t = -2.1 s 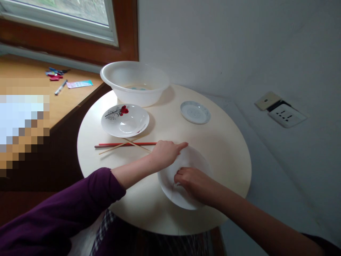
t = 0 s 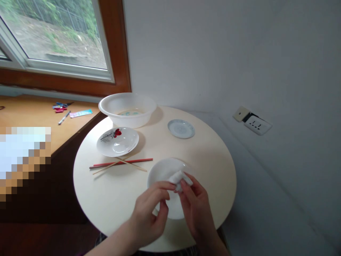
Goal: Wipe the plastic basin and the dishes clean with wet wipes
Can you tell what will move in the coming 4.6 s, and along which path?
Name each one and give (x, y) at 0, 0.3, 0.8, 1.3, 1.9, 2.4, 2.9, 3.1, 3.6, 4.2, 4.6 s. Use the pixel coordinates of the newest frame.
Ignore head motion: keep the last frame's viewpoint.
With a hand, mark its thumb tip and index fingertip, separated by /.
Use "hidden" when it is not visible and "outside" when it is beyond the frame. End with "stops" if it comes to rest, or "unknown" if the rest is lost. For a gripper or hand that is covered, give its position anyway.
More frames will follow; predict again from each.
plain white dish: (171, 188) (172, 188) (173, 192) (169, 191) (169, 192) (169, 193) (170, 194) (171, 196) stops
white wet wipe: (179, 180) (181, 171) (174, 178) (173, 184) (175, 189) (174, 197) (177, 201) (165, 203) (169, 202) (172, 202) (168, 202)
left hand: (161, 197)/(170, 201) (156, 169)/(154, 161) (156, 176)/(156, 174) (163, 170)/(169, 159) (165, 171)/(170, 161) (166, 171)/(170, 160) (168, 173)/(172, 162) (168, 174)/(173, 163) stops
right hand: (182, 179)/(179, 173) (183, 172)/(178, 170) (176, 179)/(174, 183) (176, 183)/(172, 187) (178, 186)/(175, 191) (178, 199)/(174, 206) (176, 201)/(173, 209) (174, 202)/(170, 211) (174, 203)/(170, 210) stops

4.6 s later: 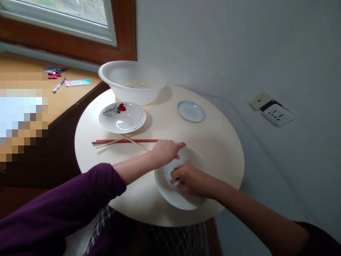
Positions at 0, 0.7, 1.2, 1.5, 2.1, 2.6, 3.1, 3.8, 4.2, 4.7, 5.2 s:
plain white dish: (181, 178) (194, 177) (196, 186) (196, 183) (196, 185) (197, 186) (196, 187) (197, 189) stops
white wet wipe: (176, 183) (184, 163) (201, 167) (194, 169) (194, 172) (200, 177) (200, 180) (198, 168) (196, 166) stops
left hand: (179, 156)/(182, 147) (171, 169)/(164, 165) (180, 160)/(183, 151) (183, 162)/(183, 154) (182, 162)/(183, 156) (183, 163)/(184, 155) (183, 163)/(184, 156) (183, 169)/(183, 158) stops
right hand: (184, 184)/(180, 190) (184, 165)/(180, 168) (203, 168)/(198, 168) (197, 169)/(193, 172) (199, 175)/(193, 177) (200, 176)/(195, 177) (200, 176)/(195, 178) (201, 169)/(194, 168) (199, 168)/(194, 170) stops

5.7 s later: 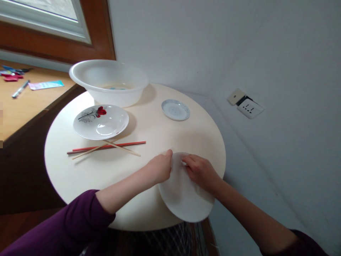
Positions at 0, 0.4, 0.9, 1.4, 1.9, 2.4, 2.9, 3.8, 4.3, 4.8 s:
plain white dish: (186, 187) (187, 186) (188, 187) (187, 185) (187, 185) (187, 184) (187, 179) (184, 183) (184, 182) (183, 177)
white wet wipe: (184, 163) (190, 162) (194, 167) (182, 161) (180, 166) (176, 168) (178, 164) (183, 159) (170, 169) (173, 164)
left hand: (169, 168)/(170, 158) (169, 168)/(170, 159) (173, 167)/(174, 158) (168, 172)/(169, 160) (166, 170)/(167, 158) (165, 170)/(168, 156) (165, 169)/(167, 155) (168, 174)/(167, 161) (163, 173)/(165, 162) (162, 171)/(166, 162)
right hand: (188, 165)/(184, 167) (188, 163)/(183, 165) (197, 167)/(191, 168) (186, 163)/(180, 164) (184, 165)/(179, 168) (179, 169)/(175, 171) (179, 168)/(175, 171) (184, 162)/(180, 162) (176, 167)/(172, 168) (175, 169)/(172, 172)

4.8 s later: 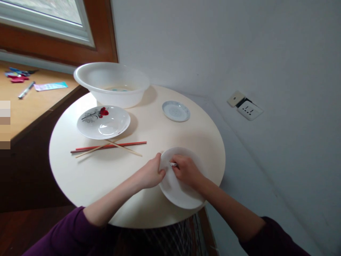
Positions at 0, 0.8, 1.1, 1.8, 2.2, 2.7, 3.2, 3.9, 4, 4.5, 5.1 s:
white wet wipe: (173, 164) (171, 184) (170, 183) (170, 173) (171, 181) (177, 164) (168, 158) (171, 159) (173, 155) (174, 154) (181, 148)
left hand: (163, 171)/(166, 162) (163, 169)/(164, 163) (162, 168)/(164, 162) (163, 168)/(163, 163) (164, 168)/(165, 164) (171, 176)/(165, 163) (159, 170)/(164, 161) (160, 171)/(165, 162) stops
right hand: (175, 169)/(172, 173) (173, 183)/(170, 188) (173, 181)/(168, 184) (173, 179)/(170, 183) (172, 182)/(171, 187) (174, 161)/(175, 166) (171, 159)/(167, 160) (173, 162)/(169, 163) (174, 160)/(170, 162) (173, 159)/(169, 160) (181, 149)/(178, 150)

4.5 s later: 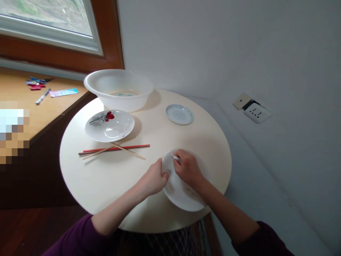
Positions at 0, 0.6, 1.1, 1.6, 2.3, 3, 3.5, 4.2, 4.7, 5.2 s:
plain white dish: (185, 180) (185, 181) (184, 182) (187, 184) (187, 186) (188, 183) (188, 181) (183, 181) (184, 187) (186, 187)
white wet wipe: (176, 158) (183, 152) (173, 154) (185, 149) (173, 160) (186, 155) (183, 153) (199, 157) (179, 158) (192, 156)
left hand: (164, 174)/(167, 166) (165, 175)/(168, 167) (167, 163)/(168, 163) (169, 164)/(169, 164) (169, 166)/(170, 167) (169, 165)/(168, 165) (168, 165)/(167, 166) (172, 160)/(169, 161) (170, 164)/(171, 164) (171, 166)/(172, 167)
right hand: (175, 163)/(171, 164) (183, 153)/(180, 154) (177, 155)/(173, 157) (179, 153)/(176, 155) (178, 158)/(175, 160) (182, 158)/(179, 161) (184, 156)/(179, 158) (197, 158)/(195, 160) (184, 160)/(179, 158) (186, 158)/(181, 158)

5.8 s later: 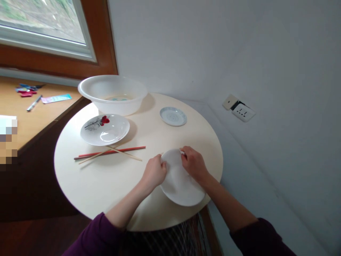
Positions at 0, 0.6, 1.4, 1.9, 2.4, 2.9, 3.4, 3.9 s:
plain white dish: (183, 177) (180, 180) (172, 172) (174, 174) (173, 173) (174, 177) (175, 179) (175, 176)
white wet wipe: (182, 152) (200, 162) (175, 146) (166, 154) (169, 153) (174, 165) (178, 180) (174, 159)
left hand: (163, 163)/(165, 163) (157, 172)/(154, 170) (161, 181)/(158, 166) (159, 180)/(160, 165) (160, 180)/(161, 166) (158, 183)/(161, 168) (158, 183)/(159, 166) (159, 167)/(161, 162)
right hand: (181, 156)/(176, 154) (200, 155)/(197, 153) (179, 151)/(173, 149) (168, 157)/(163, 154) (170, 156)/(165, 154) (178, 169)/(170, 169) (174, 179)/(174, 179) (174, 159)/(169, 155)

